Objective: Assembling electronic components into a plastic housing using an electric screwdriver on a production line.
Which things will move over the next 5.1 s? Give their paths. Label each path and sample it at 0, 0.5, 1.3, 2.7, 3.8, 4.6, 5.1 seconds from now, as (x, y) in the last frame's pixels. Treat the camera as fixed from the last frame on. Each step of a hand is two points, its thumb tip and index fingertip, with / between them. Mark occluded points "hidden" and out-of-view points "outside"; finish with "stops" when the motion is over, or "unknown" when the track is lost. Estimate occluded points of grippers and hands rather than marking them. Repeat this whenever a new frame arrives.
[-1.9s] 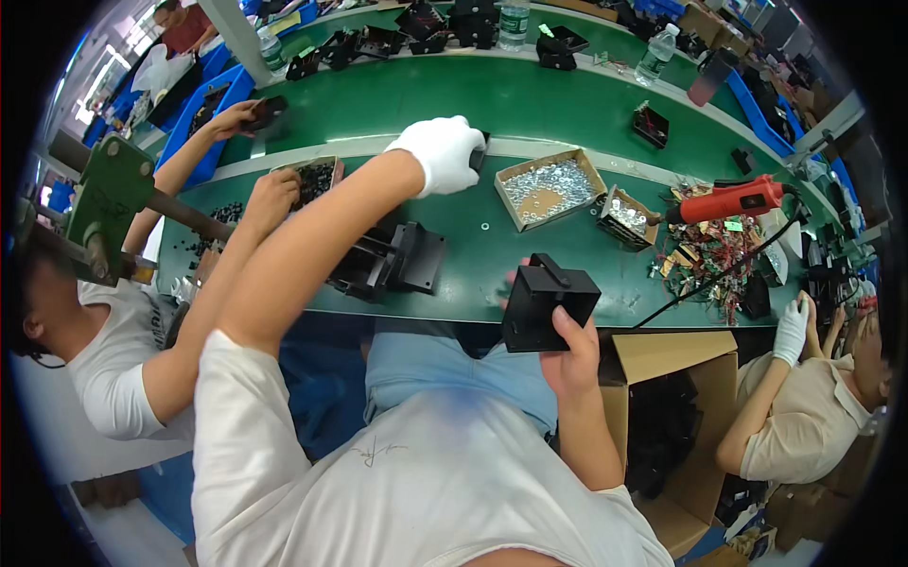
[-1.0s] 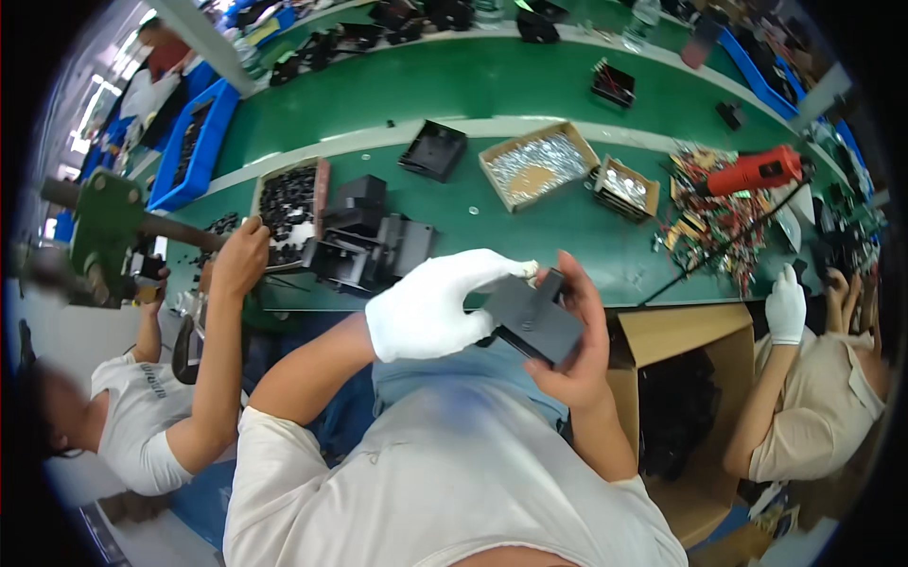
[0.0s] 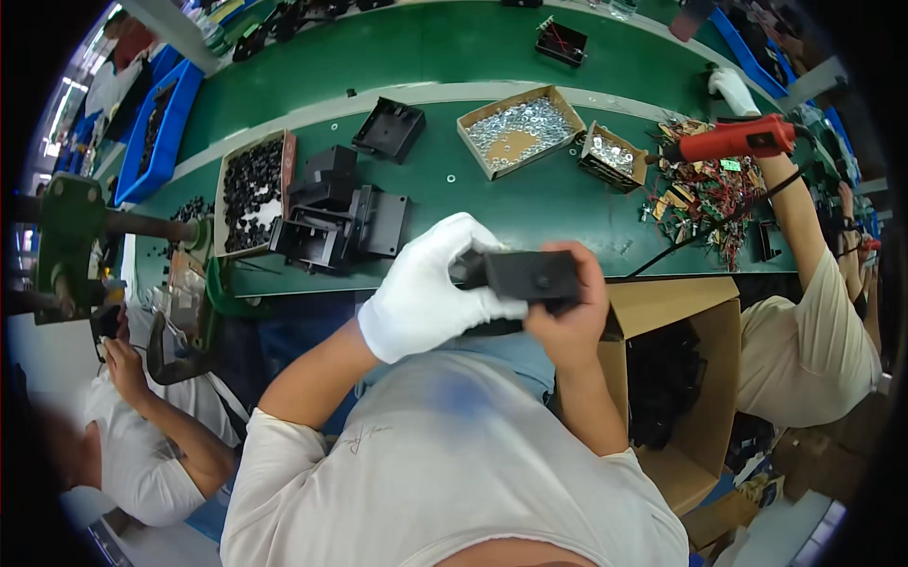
black plastic housing with bracket: (522, 279) (521, 296) (527, 283) (489, 242) (521, 257) (502, 237) (504, 239)
small circuit board with wires: hidden hidden hidden (698, 237) (594, 280) (480, 214) (473, 220)
left hand: (505, 311)/(520, 254) (490, 301)/(507, 273) (512, 275)/(517, 236) (482, 239)/(485, 197) (477, 251)/(513, 215) (472, 221)/(478, 183) (469, 222)/(470, 194)
right hand: (525, 303)/(547, 233) (530, 288)/(541, 251) (534, 286)/(567, 254) (705, 242)/(706, 225) (538, 290)/(538, 274) (548, 279)/(547, 273) (511, 291)/(500, 299)

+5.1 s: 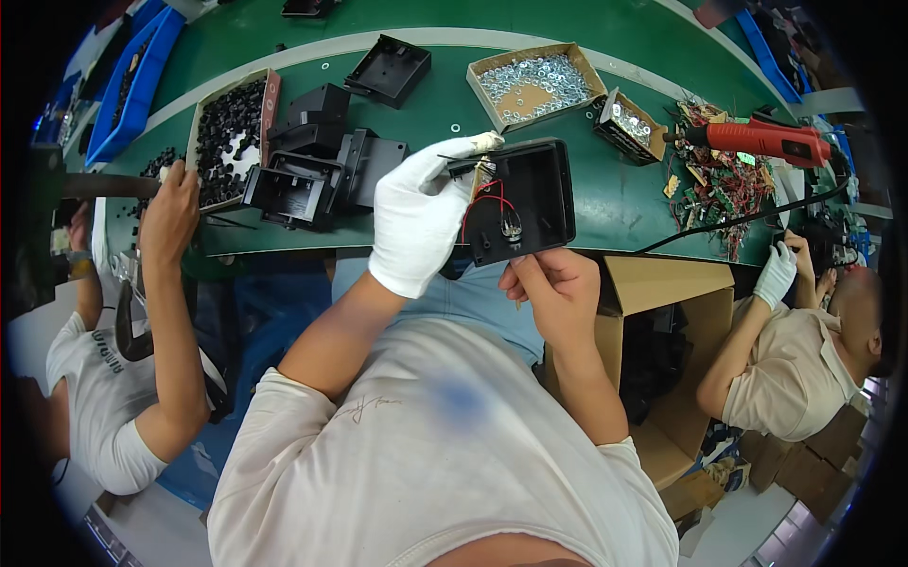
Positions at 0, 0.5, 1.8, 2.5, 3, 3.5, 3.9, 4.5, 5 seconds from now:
black plastic housing with bracket: (516, 201) (518, 200) (489, 175) (491, 175) (490, 177) (500, 176) (500, 186) (493, 184) (496, 176)
small circuit board with wires: (482, 177) (482, 171) (451, 166) (452, 166) (451, 168) (455, 174) (458, 184) (453, 183) (455, 176)
small metal washer: hidden hidden hidden hidden (631, 116) (517, 215) (514, 213) (503, 204) (513, 203)
left hand: (480, 179)/(483, 148) (493, 253)/(501, 226) (486, 223)/(487, 210) (489, 226)/(491, 212) (484, 223)/(490, 212) (496, 229)/(503, 218) (495, 229)/(501, 215) (485, 216)/(495, 203) (498, 220)/(505, 207)
right hand: (518, 258)/(505, 266) (521, 261)/(513, 263) (642, 120)/(638, 116) (648, 122)/(645, 118) (637, 127)/(643, 118) (532, 223)/(547, 204) (533, 213)/(546, 200) (536, 100)/(537, 96) (524, 214)/(537, 196)

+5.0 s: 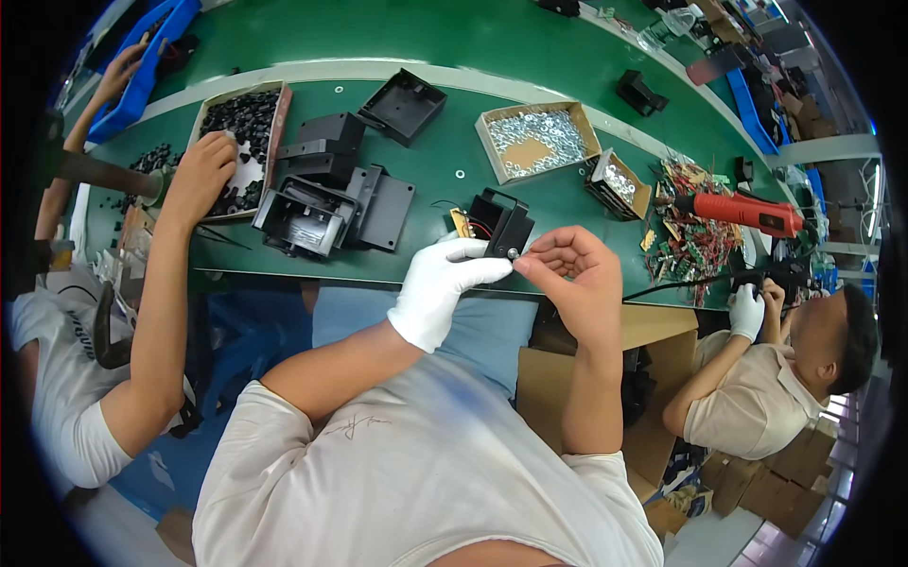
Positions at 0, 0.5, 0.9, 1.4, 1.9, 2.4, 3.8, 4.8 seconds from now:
black plastic housing with bracket: (499, 227) (502, 233) (507, 231) (495, 228) (500, 227) (514, 234) hidden (355, 13)
black plastic housing with bracket: (640, 92) (640, 92) (640, 92) (640, 92) (640, 92) (640, 92) (640, 92) (608, 366)
red electric screwdriver: (745, 213) (746, 219) (729, 278) (657, 338) (652, 346) (727, 397) (751, 217) (751, 217)
small metal nut: (515, 257) (508, 253) (517, 253) (516, 247) (516, 241) (515, 235) hidden hidden
left hand: (497, 268)/(504, 257) (493, 269)/(502, 258) (501, 267)/(509, 259) (503, 264)/(511, 255) (504, 268)/(513, 265) (501, 252)/(504, 243) (378, 15)/(350, 11) (503, 291)/(542, 287)
right hand: (523, 266)/(537, 251) (732, 218)/(744, 221) (746, 269)/(750, 212) (624, 359)/(652, 317) (656, 373)/(637, 327) (739, 447)/(765, 348) (600, 248)/(606, 243) (529, 373)/(570, 274)

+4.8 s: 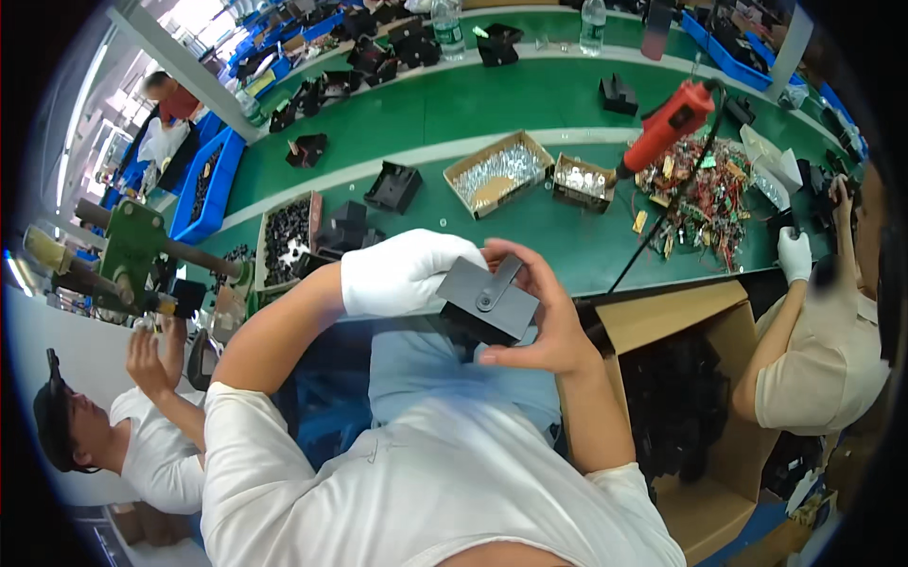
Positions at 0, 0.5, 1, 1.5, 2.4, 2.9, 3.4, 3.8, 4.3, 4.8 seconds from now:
black plastic housing with bracket: (487, 302) (534, 288) (507, 271) (498, 274) (497, 272) (491, 269) (488, 274) (482, 256) stops
small circuit board with wires: hidden hidden hidden hidden (695, 264) (567, 297) (504, 288) (468, 262) (479, 272) (478, 260)
left hand: (444, 287)/(478, 278) (488, 292)/(511, 271) (488, 276)/(493, 257) (485, 283)/(490, 256) (491, 285)/(499, 253) (485, 295)/(495, 265) (483, 289)/(490, 262) (477, 269)/(479, 238) (439, 267)/(427, 226) (492, 314)/(498, 291)
right hand: (483, 352)/(490, 258) (545, 307)/(560, 292) (684, 277)/(687, 272) (708, 236)/(710, 240) (702, 278)/(708, 255) (526, 305)/(528, 292) (526, 310)/(529, 296) (510, 315)/(506, 307) (519, 315)/(512, 317) (514, 317)/(513, 317)

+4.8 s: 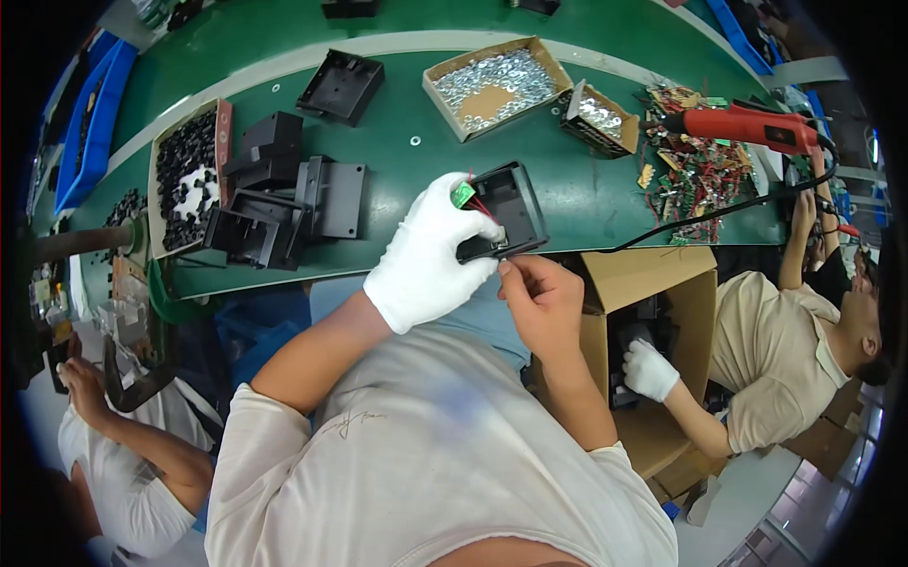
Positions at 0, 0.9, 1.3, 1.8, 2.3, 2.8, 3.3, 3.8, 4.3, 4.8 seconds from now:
black plastic housing with bracket: (501, 213) (475, 190) (478, 189) (482, 188) (483, 176) (473, 161) (509, 142) (518, 146) (527, 151) (455, 204)
black plastic housing with bracket: (349, 7) (349, 7) (349, 7) (349, 7) (349, 7) (349, 7) (349, 7) (161, 89) (271, 86) (257, 92)
small circuit board with wires: (463, 194) hidden hidden hidden hidden hidden hidden hidden (485, 157) hidden
small metal washer: hidden hidden hidden (614, 114) (499, 204) (490, 185) hidden hidden hidden (461, 216)
left hand: (483, 268)/(494, 241) (470, 224)/(479, 213) (468, 217)/(480, 202) (475, 212)/(484, 200) (477, 212)/(483, 202) (475, 204)/(481, 194) (514, 194)/(506, 171) (488, 153)/(508, 125) (529, 212)/(523, 189) (455, 247)/(466, 225)
right hand: (507, 270)/(503, 268) (606, 113)/(607, 109) (614, 121)/(616, 116) (616, 118)/(616, 112) (511, 207)/(524, 189) (514, 188)/(525, 169) (258, 72)/(249, 54) (173, 71)/(159, 70) (275, 68)/(259, 65) (472, 59)/(475, 59)

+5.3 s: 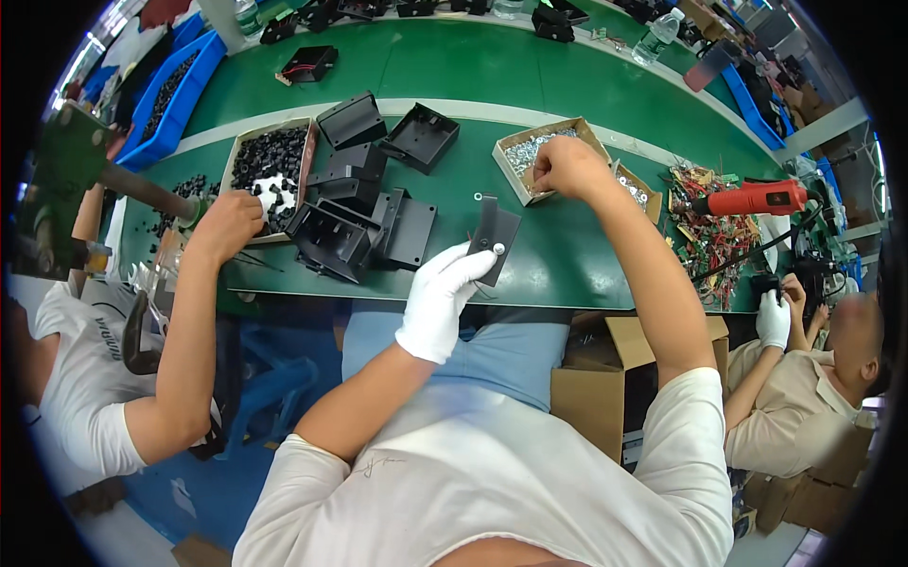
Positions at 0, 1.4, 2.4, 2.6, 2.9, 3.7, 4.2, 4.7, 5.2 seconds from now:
black plastic housing with bracket: (491, 241) (502, 240) (518, 226) (520, 228) (524, 228) (544, 219) (568, 100) (455, 50) (430, 48)
small circuit board with wires: hidden hidden (474, 232) (475, 231) (479, 223) (496, 192) (446, 114) (417, 74) (400, 52)
red electric screwdriver: (753, 200) (757, 201) (590, 249) (604, 246) (620, 255) (729, 235) (773, 194) stops
left hand: (480, 259)/(492, 245) (494, 270)/(501, 262) (519, 261)/(522, 255) (520, 256)/(525, 253) (519, 257)/(526, 259) (529, 267)/(513, 183) (529, 149)/(554, 82) (456, 62)/(437, 41) (343, 94)/(342, 84)
right hand: (544, 184)/(543, 178) (733, 185)/(743, 170) (626, 293)/(625, 233) (641, 279)/(628, 241) (655, 291)/(641, 239) (697, 225)/(699, 208) (622, 247)/(644, 233) (593, 229)/(592, 226) (594, 227)/(592, 223)

